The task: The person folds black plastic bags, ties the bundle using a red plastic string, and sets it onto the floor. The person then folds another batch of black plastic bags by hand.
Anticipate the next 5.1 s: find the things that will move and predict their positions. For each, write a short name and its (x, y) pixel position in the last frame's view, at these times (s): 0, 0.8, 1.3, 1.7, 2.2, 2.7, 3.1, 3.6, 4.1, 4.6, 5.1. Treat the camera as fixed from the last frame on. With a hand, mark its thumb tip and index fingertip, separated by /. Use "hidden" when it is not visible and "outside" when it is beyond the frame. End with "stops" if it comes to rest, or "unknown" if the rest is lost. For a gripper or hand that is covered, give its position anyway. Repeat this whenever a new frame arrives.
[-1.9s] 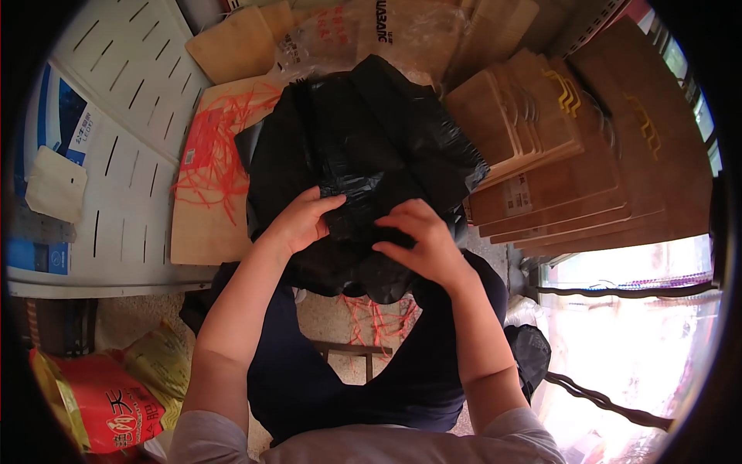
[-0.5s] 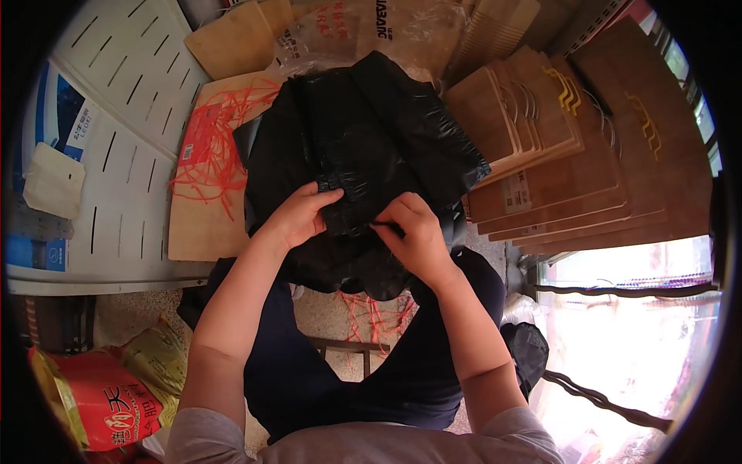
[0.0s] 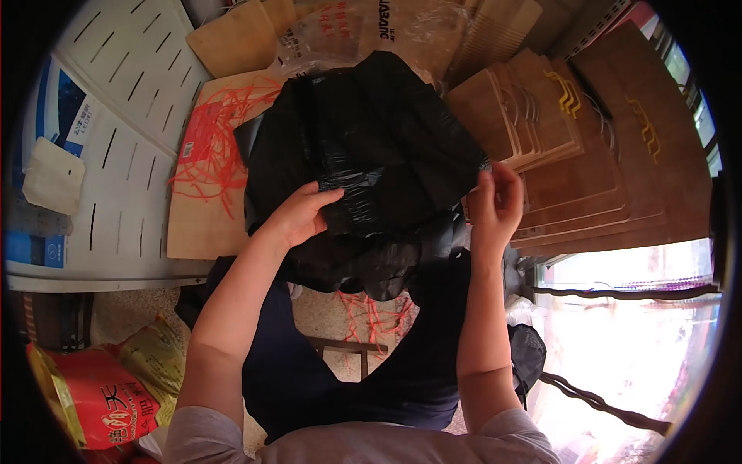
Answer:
right hand: (481, 173)/(481, 169) (439, 177)/(434, 181) (374, 235)/(373, 218) (389, 206)/(397, 209) (384, 231)/(383, 213) (387, 213)/(392, 211) (469, 179)/(471, 176) (382, 220)/(385, 213) (502, 170)/(498, 170) (386, 220)/(387, 211) (500, 168)/(497, 167)

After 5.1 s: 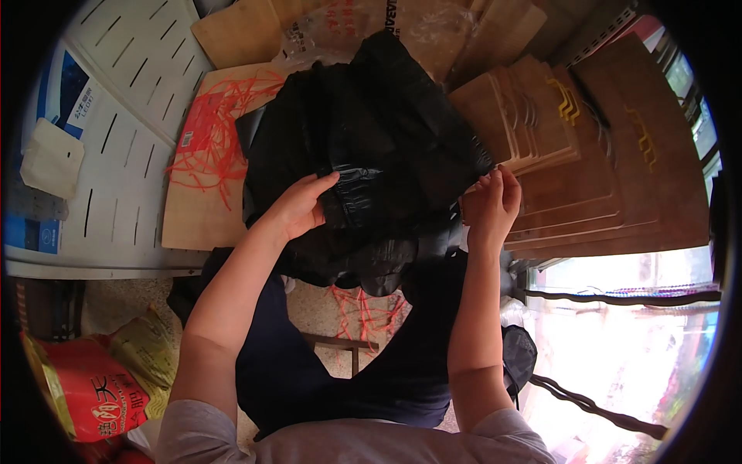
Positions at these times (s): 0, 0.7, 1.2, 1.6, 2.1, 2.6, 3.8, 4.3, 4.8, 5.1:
batch of black plastic bags: (394, 133) (388, 139) (387, 137) (388, 138) (388, 138) (391, 140) (391, 152) (395, 149) (380, 157) (382, 155)
left hand: (336, 171)/(348, 177) (338, 170)/(349, 176) (336, 169)/(349, 177) (335, 167)/(350, 176) (331, 159)/(351, 174) (330, 159)/(353, 168) (342, 183)/(347, 174) (376, 240)/(384, 218) (366, 179)/(374, 162) (365, 176)/(366, 155)
right hand: (499, 169)/(496, 169) (385, 209)/(397, 208) (424, 193)/(434, 180) (388, 208)/(392, 200) (389, 216)/(409, 172) (450, 172)/(454, 186) (394, 213)/(373, 210) (456, 163)/(446, 156) (380, 234)/(386, 197) (413, 196)/(422, 179)

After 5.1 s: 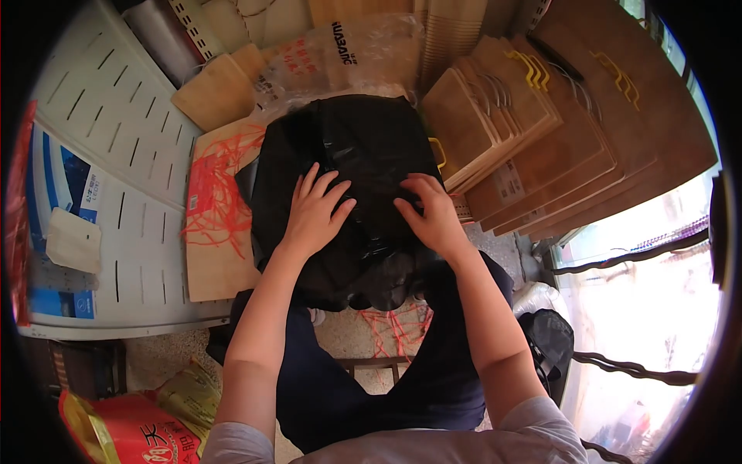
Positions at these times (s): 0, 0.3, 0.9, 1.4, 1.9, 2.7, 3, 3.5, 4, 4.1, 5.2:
batch of black plastic bags: (359, 180) (357, 179) (352, 160) (351, 161) (351, 153) (345, 147) (337, 152) (327, 189) (331, 212) (330, 211) (339, 205)
left hand: (349, 202)/(347, 183) (341, 193)/(333, 175) (305, 185)/(296, 164) (256, 192)/(251, 188) (249, 215)/(239, 213) (246, 229)/(256, 205) (250, 230)/(259, 207) (265, 241)/(268, 230) (287, 255)/(292, 237) (288, 250)/(290, 233) (291, 197)/(285, 189)
right hand: (395, 210)/(403, 192) (397, 219)/(403, 195) (419, 185)/(419, 166) (420, 179)/(419, 160) (423, 173)/(421, 155) (413, 166)/(409, 148) (406, 166)/(399, 150) (377, 234)/(381, 187) (387, 227)/(382, 193) (387, 224)/(382, 193) (396, 215)/(386, 196)

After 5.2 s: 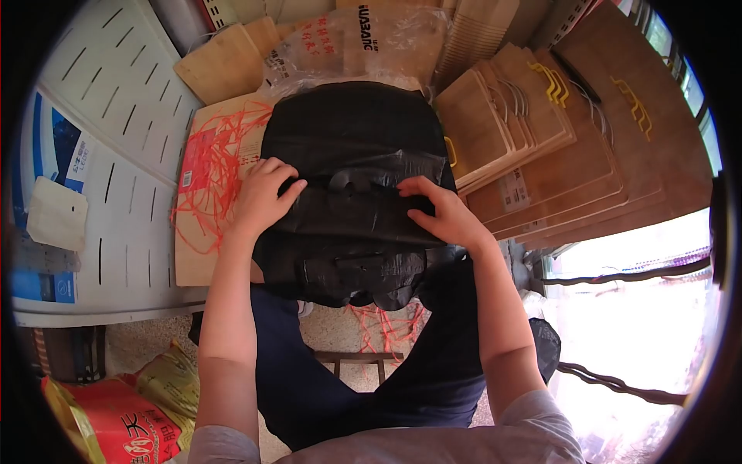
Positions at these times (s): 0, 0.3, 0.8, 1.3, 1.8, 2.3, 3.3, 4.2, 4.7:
batch of black plastic bags: (351, 197) (356, 197) (356, 206) (358, 199) (357, 179) (360, 183) (356, 181) (318, 184) (422, 172)
left hand: (299, 183)/(293, 174) (292, 191)/(295, 182) (303, 239)/(303, 194) (289, 212)/(288, 199) (286, 177)/(281, 178) (297, 167)/(276, 159) (316, 199)/(308, 176) (280, 189)/(252, 158) (210, 245)/(203, 241)
right hand: (411, 214)/(403, 192) (424, 199)/(419, 183) (424, 252)/(403, 202) (437, 211)/(432, 197) (439, 161)/(437, 146) (433, 179)/(435, 169) (429, 188)/(429, 168) (394, 201)/(385, 169) (426, 154)/(418, 148)

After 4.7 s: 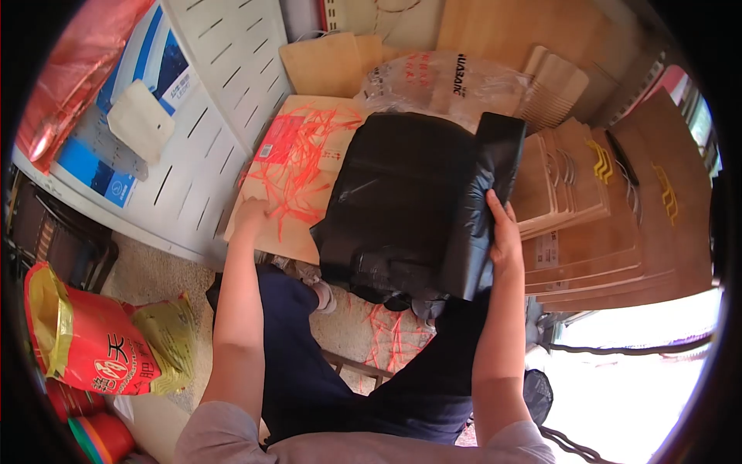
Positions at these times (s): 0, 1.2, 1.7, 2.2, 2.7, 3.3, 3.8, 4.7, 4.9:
batch of black plastic bags: (482, 206) (517, 229) (465, 219) (444, 213) (426, 209) (443, 213) stops
red plastic string: (276, 209) (412, 200) (411, 201) (435, 195) (453, 197) (422, 185) (424, 187) (400, 224) (395, 223)
left hand: (270, 215)/(264, 210) (433, 184)/(437, 189) (396, 191)/(413, 200) (409, 189)/(415, 188) (400, 191)/(377, 198) (374, 205)/(371, 213) (432, 198)/(424, 197) (404, 188)/(411, 190) (399, 202)/(404, 203)
right hand: (489, 193)/(483, 187) (476, 204)/(458, 194) (436, 205)/(430, 202) (449, 186)/(434, 197) (451, 195)/(439, 199) (423, 192)/(416, 191) (420, 201)/(410, 206) (416, 215)/(409, 214) (409, 221)/(403, 218)

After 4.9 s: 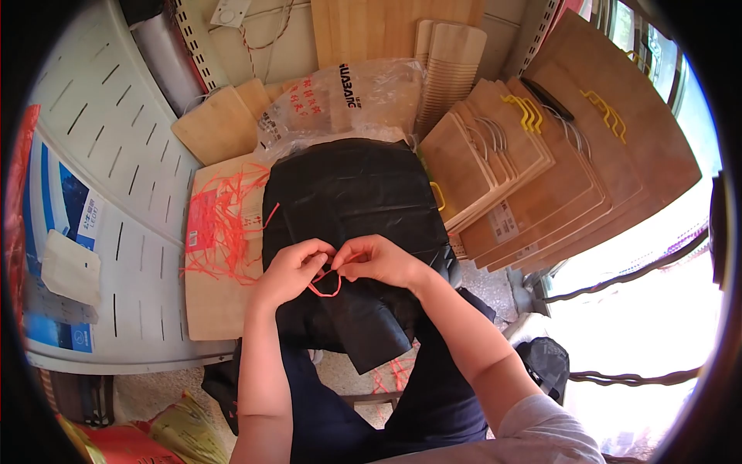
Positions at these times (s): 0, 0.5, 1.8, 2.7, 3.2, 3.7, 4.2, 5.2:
red plastic string: (328, 278) (332, 268) (348, 260) (344, 262) (343, 266) (340, 265) (348, 262) (348, 272)
left hand: (324, 256)/(330, 253) (329, 266)/(334, 262) (328, 235)/(340, 231) (339, 272)/(338, 268) (340, 274)/(340, 268) (338, 272)/(336, 266) (343, 271)/(342, 266) (329, 282)/(330, 279)
right hand: (339, 274)/(334, 271) (345, 264)/(344, 256) (350, 263)/(346, 269) (349, 266)/(348, 271) (348, 273)/(349, 273) (352, 269)/(349, 261) (349, 266)/(348, 270) (361, 271)/(362, 267)

